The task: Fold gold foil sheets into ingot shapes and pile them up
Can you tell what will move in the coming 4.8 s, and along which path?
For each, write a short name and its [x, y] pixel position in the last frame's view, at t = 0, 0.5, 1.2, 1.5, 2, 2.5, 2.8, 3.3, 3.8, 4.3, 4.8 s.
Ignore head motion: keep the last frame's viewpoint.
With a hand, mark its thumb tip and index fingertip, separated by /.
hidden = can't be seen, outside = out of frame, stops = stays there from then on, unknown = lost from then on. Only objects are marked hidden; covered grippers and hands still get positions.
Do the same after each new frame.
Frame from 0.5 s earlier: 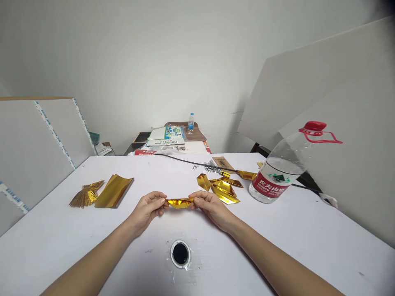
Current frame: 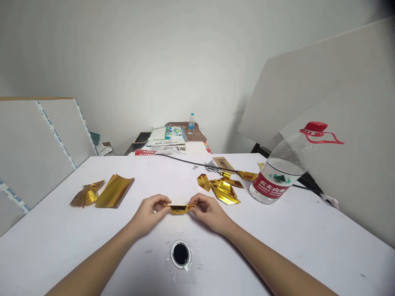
left hand: [172, 207]/[170, 205] [168, 208]/[172, 212] [169, 209]/[174, 212] [169, 210]/[176, 213] [169, 211]/[174, 211] [169, 211]/[175, 212] [170, 210]/[176, 211] [171, 212]/[178, 212] [173, 208]/[175, 209] [173, 207]/[168, 201] [173, 206]/[168, 206]
right hand: [189, 208]/[188, 206] [192, 211]/[185, 212] [193, 210]/[186, 210] [192, 210]/[186, 210] [190, 211]/[182, 209] [189, 216]/[185, 214] [190, 215]/[185, 214] [190, 212]/[184, 210] [191, 210]/[183, 209] [188, 209]/[184, 206] [191, 205]/[189, 205]

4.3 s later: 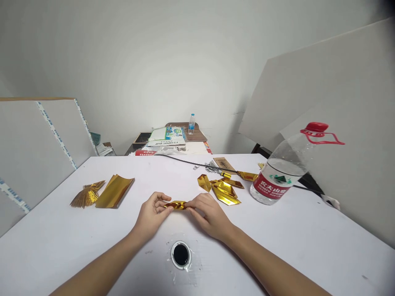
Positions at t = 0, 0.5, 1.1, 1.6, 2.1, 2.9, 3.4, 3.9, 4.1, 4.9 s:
left hand: [174, 207]/[168, 202] [174, 207]/[169, 207] [173, 206]/[171, 206] [171, 206]/[173, 203] [172, 206]/[173, 202] [172, 207]/[174, 204] [171, 206]/[172, 200] [174, 208]/[167, 220] stops
right hand: [189, 209]/[185, 207] [191, 205]/[189, 205] [193, 205]/[192, 208] [192, 207]/[191, 208] [191, 206]/[190, 205] [190, 206]/[189, 204] [190, 205]/[189, 203] [191, 204]/[189, 205] [191, 204]/[189, 205] [191, 203]/[195, 214]

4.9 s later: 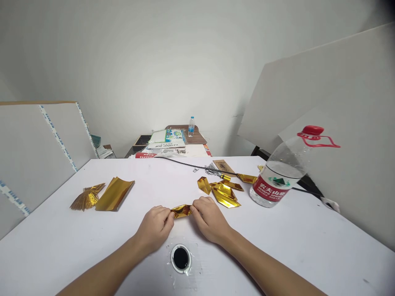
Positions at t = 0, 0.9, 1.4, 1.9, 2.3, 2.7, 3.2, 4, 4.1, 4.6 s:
left hand: [172, 211]/[166, 225] [171, 212]/[167, 224] [171, 211]/[169, 223] [172, 206]/[167, 223] [173, 203]/[170, 221] [173, 209]/[173, 207] [173, 204]/[172, 208] unknown
right hand: [191, 205]/[195, 217] [189, 206]/[191, 214] [189, 207]/[191, 217] [188, 204]/[192, 217] [190, 202]/[194, 218] [195, 204]/[201, 216] [196, 201]/[189, 202] unknown

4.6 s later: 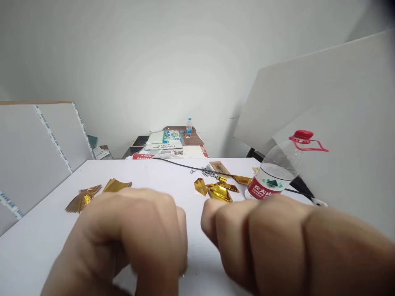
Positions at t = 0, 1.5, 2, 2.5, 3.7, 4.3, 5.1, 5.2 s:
folded gold foil ingot: hidden [204, 229] [217, 255] hidden [184, 172] stops

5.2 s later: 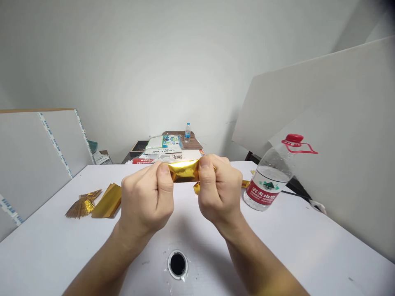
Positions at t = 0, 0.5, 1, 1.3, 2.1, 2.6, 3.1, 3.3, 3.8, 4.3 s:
left hand: [163, 166]/[162, 192] [163, 170]/[159, 191] [163, 166]/[158, 191] [164, 164]/[161, 189] [165, 167]/[164, 191] [164, 164]/[159, 190] [164, 164]/[162, 186] [165, 165]/[161, 189] [172, 166]/[161, 191] [172, 168]/[160, 195]
right hand: [202, 160]/[204, 184] [202, 160]/[205, 185] [201, 163]/[205, 187] [202, 163]/[206, 187] [206, 164]/[208, 188] [200, 161]/[206, 184] [203, 161]/[206, 184] [202, 162]/[206, 185] [200, 164]/[206, 187] [194, 165]/[209, 188]

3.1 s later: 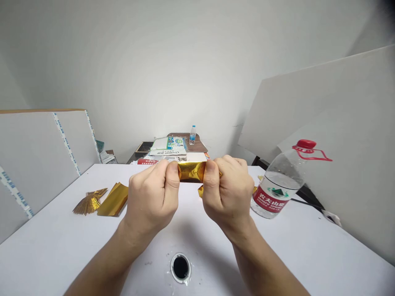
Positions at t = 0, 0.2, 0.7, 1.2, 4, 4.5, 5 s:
folded gold foil ingot: [192, 172] [192, 172] [193, 174] [195, 175] hidden hidden [234, 260]
left hand: [172, 164]/[169, 186] [172, 165]/[167, 189] [180, 167]/[168, 190] [180, 168]/[167, 195] unknown
right hand: [210, 163]/[212, 186] [209, 164]/[213, 187] [208, 166]/[213, 190] [201, 167]/[216, 190] unknown

